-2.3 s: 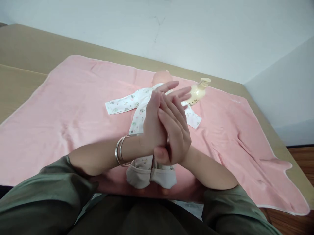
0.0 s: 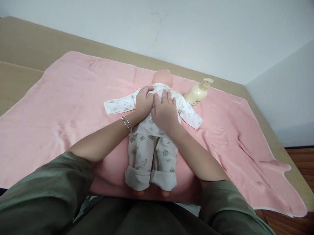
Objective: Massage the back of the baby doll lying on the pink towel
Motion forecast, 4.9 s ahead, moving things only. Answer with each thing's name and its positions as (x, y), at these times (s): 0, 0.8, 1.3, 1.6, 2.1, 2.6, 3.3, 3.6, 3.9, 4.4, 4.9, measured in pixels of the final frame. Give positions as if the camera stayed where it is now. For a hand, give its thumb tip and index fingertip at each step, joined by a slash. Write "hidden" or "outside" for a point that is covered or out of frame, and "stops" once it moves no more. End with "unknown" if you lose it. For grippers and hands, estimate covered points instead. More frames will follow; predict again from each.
left hand: (150, 95)/(154, 90) (155, 93)/(157, 88) (156, 93)/(158, 93) (156, 94)/(156, 97) (156, 94)/(156, 98) (158, 96)/(157, 100) (160, 97)/(159, 97) (159, 91)/(156, 92) (159, 93)/(156, 90) (161, 97)/(160, 92) (158, 92)/(156, 93)
right hand: (156, 105)/(158, 92) (161, 92)/(165, 96) (162, 94)/(166, 93) (163, 97)/(165, 98) (164, 101)/(164, 105) (169, 97)/(166, 100) (169, 93)/(168, 94) (164, 97)/(162, 99) (165, 93)/(165, 92) (165, 93)/(166, 91) (163, 96)/(164, 98)

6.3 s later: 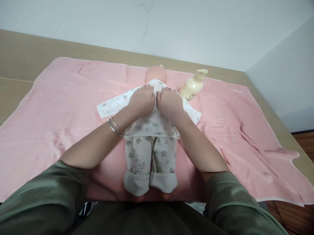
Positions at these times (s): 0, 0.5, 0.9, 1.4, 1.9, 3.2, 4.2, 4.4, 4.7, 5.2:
left hand: (152, 93)/(153, 93) (153, 94)/(150, 91) (153, 99)/(154, 98) (149, 88)/(150, 92) (151, 92)/(151, 94) (152, 93)/(151, 95) (156, 98)/(154, 92) (153, 96)/(153, 96) (150, 90)/(152, 93) (148, 91)/(151, 86)
right hand: (158, 91)/(161, 93) (159, 93)/(160, 89) (159, 91)/(161, 85) (154, 95)/(156, 88) unknown

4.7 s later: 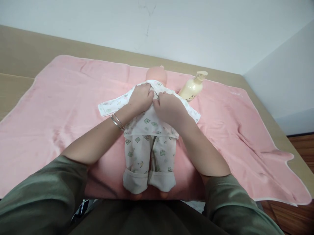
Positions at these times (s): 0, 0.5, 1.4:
right hand: (157, 98)/(156, 105) (157, 94)/(159, 84) (156, 93)/(153, 81)

